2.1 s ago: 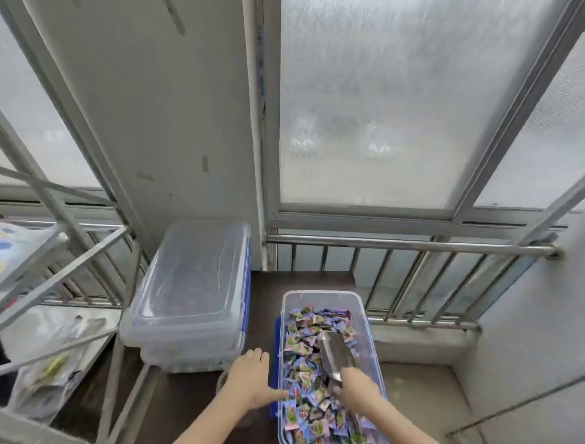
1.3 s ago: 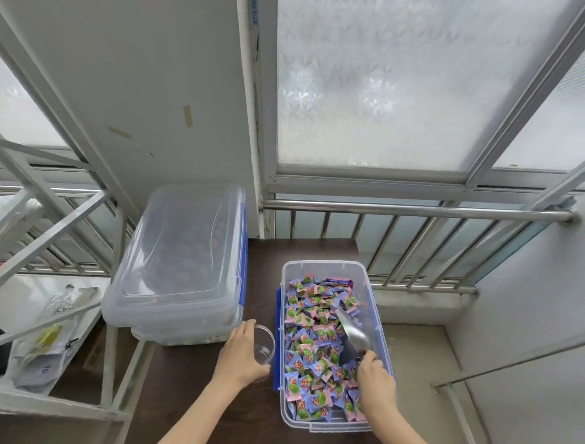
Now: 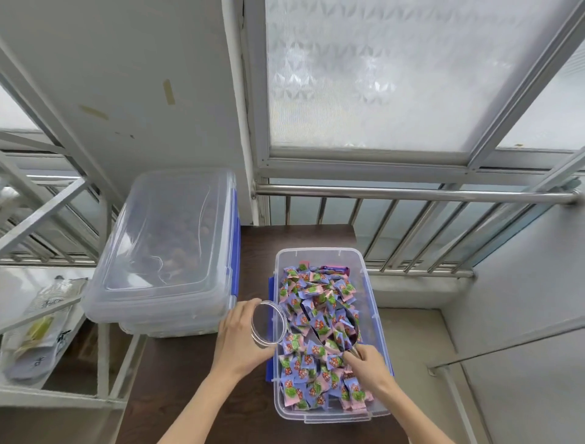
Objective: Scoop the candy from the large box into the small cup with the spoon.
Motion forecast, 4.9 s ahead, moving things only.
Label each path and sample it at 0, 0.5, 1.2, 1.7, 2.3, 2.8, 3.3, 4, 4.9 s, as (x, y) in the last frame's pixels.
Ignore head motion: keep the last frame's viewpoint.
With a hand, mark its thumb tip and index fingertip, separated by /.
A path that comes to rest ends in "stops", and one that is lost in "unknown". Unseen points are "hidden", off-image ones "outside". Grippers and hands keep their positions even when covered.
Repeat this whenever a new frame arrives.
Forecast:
small clear plastic cup: (264, 325) (266, 326) (272, 318) (255, 323) (257, 314) (257, 314) (262, 315) (257, 325) (261, 322)
metal scoop: (338, 330) (323, 328) (316, 305) (355, 336) (298, 307) (313, 310) (321, 316) (291, 316) (330, 369)
bunch of wrapped candies: (331, 320) (318, 327) (285, 321) (255, 326) (255, 318) (255, 318) (260, 319) (259, 328) (260, 324)
left hand: (280, 342)/(264, 303) (300, 349)/(295, 299) (296, 341)/(285, 294) (276, 338)/(256, 304) (275, 331)/(256, 296) (275, 332)/(257, 294) (281, 334)/(268, 292) (273, 349)/(267, 305) (280, 342)/(264, 300)
right hand: (345, 358)/(363, 360) (351, 345)/(369, 346) (343, 310)/(365, 313) (370, 365)/(365, 367) (304, 338)/(303, 343) (316, 337)/(330, 345) (345, 341)/(362, 348) (327, 313)/(337, 321) (352, 380)/(349, 364)

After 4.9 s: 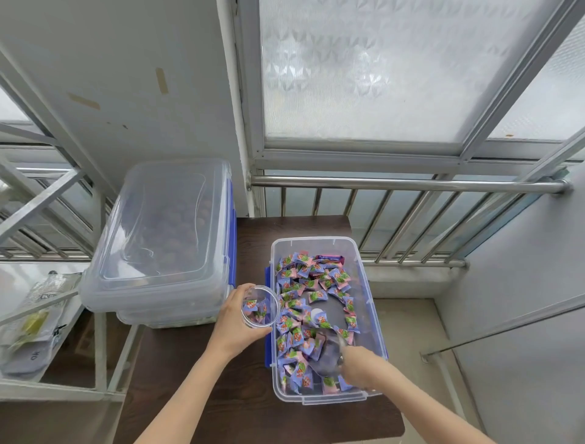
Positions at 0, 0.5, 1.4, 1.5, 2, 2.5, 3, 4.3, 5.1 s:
small clear plastic cup: (259, 308) (252, 309) (257, 314) (257, 316) (251, 319) (250, 318) (253, 316) (255, 316) (259, 318)
metal scoop: (326, 354) (297, 323) (301, 310) (292, 312) (285, 304) (312, 299) (345, 325) (322, 312) (289, 314)
left hand: (277, 328)/(261, 289) (271, 328)/(255, 292) (276, 334)/(264, 290) (276, 336)/(263, 291) (269, 341)/(258, 297) (269, 337)/(256, 297) (273, 334)/(256, 295) (274, 335)/(261, 297) (278, 336)/(268, 295)
right hand: (348, 363)/(344, 349) (310, 355)/(314, 359) (332, 330)/(343, 334) (327, 326)/(338, 331) (315, 298)/(320, 296) (346, 314)/(353, 320) (352, 356)/(360, 347) (338, 344)/(341, 352) (323, 323)/(334, 327)

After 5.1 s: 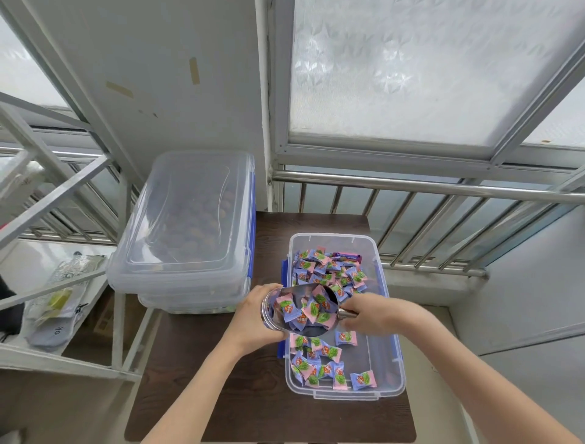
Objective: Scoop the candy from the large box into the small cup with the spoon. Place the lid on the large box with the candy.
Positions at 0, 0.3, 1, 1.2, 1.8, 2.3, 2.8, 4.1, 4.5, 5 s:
small clear plastic cup: (277, 311) (276, 310) (273, 308) (271, 309) (265, 313) (262, 322) stops
metal scoop: (308, 309) (312, 297) (318, 293) (313, 299) (335, 305) (342, 304) (340, 309) stops
clear plastic box lid: (186, 218) (186, 218) (186, 218) (186, 218) (186, 218) (186, 218) (186, 218) (185, 222) (288, 212) (344, 312)
bunch of wrapped candies: (275, 312) (278, 310) (274, 305) (271, 306) (266, 310) (263, 318) stops
left hand: (295, 331)/(286, 289) (294, 331)/(286, 288) (290, 329)/(280, 287) (289, 329)/(278, 287) (282, 333)/(268, 293) (276, 342)/(263, 301) (275, 346)/(263, 300) (140, 236)/(140, 231) (241, 254)/(213, 226) (318, 359)/(290, 327)
right hand: (342, 321)/(353, 327) (351, 292)/(360, 290) (361, 295)/(377, 299) (354, 297)/(368, 301) (374, 318)/(394, 326) (343, 333)/(355, 332) (335, 342)/(348, 341) (224, 242)/(252, 218) (336, 252)/(362, 227) (395, 342)/(405, 319)

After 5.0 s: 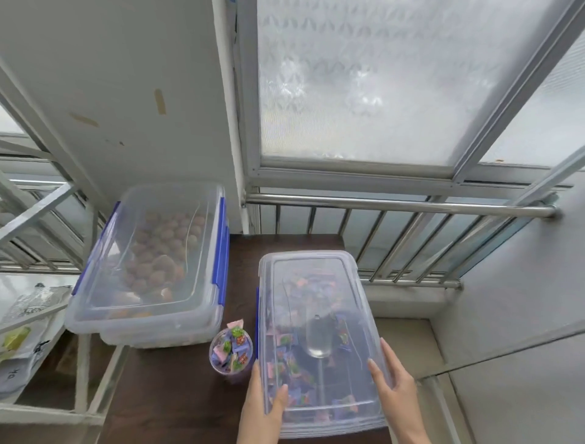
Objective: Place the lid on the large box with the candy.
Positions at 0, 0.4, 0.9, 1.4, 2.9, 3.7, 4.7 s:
left hand: (290, 390)/(263, 357) (287, 382)/(262, 356) (284, 387)/(253, 362) (287, 396)/(268, 370) (274, 376)/(254, 362) (270, 380)/(254, 363) (270, 380)/(251, 360)
right hand: (368, 366)/(377, 340) (366, 359)/(377, 338) (362, 368)/(373, 345) (360, 371)/(372, 347) (355, 360)/(370, 346) (357, 363)/(371, 347) (359, 357)/(371, 343)

